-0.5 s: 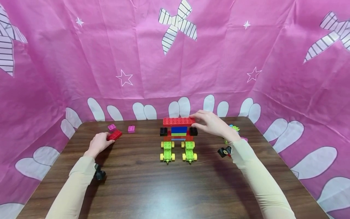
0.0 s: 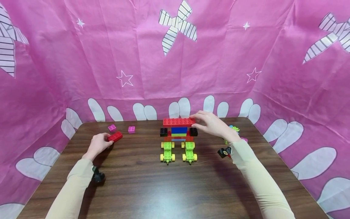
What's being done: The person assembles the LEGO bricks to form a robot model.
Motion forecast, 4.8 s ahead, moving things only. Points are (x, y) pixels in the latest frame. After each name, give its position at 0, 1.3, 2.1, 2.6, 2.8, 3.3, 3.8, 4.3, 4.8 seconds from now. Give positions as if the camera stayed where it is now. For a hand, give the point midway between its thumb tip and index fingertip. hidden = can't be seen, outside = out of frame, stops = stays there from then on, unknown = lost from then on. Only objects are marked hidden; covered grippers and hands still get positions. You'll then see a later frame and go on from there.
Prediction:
red 2x4 LEGO brick: (115, 137) (136, 126) (152, 117) (163, 114) (166, 115) (172, 116) (175, 117) (178, 118) (179, 118)
left hand: (112, 140) (134, 129) (150, 119) (162, 117) (165, 117) (172, 118) (174, 118) (176, 118) (177, 118)

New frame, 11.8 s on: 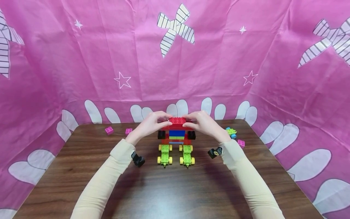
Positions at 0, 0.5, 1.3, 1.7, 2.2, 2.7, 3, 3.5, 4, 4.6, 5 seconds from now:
left hand: (176, 121) (176, 122) (175, 122) (175, 123) (175, 123) (175, 123) (175, 123) (175, 123) (168, 121) (147, 120) (136, 127)

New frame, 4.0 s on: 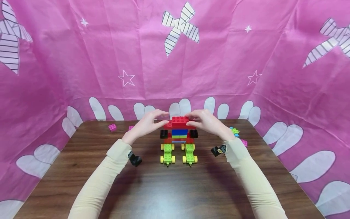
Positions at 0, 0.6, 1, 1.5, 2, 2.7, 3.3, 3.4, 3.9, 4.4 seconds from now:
pink 2x2 LEGO brick: (131, 128) (131, 128) (131, 128) (131, 128) (133, 131) (133, 133) (134, 135) (134, 135) (138, 134) (145, 129)
left hand: (172, 119) (150, 118) (139, 124) (137, 129) (136, 133) (134, 134) (134, 137) (134, 137) (138, 135) (145, 131)

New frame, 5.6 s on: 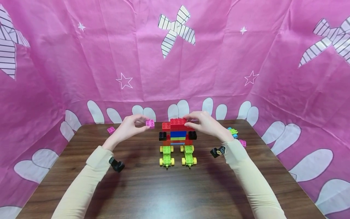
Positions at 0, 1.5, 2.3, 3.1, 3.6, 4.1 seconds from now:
pink 2x2 LEGO brick: (150, 123) (160, 122) stops
left hand: (152, 124) (161, 123) (163, 123) stops

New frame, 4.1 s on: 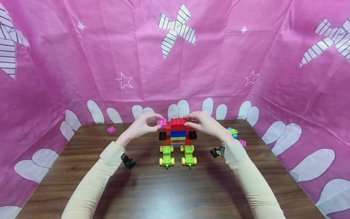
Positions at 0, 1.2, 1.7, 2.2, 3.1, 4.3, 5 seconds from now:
left hand: (165, 124) (165, 125) (166, 125) (163, 124) (127, 124) (115, 133) (116, 136)

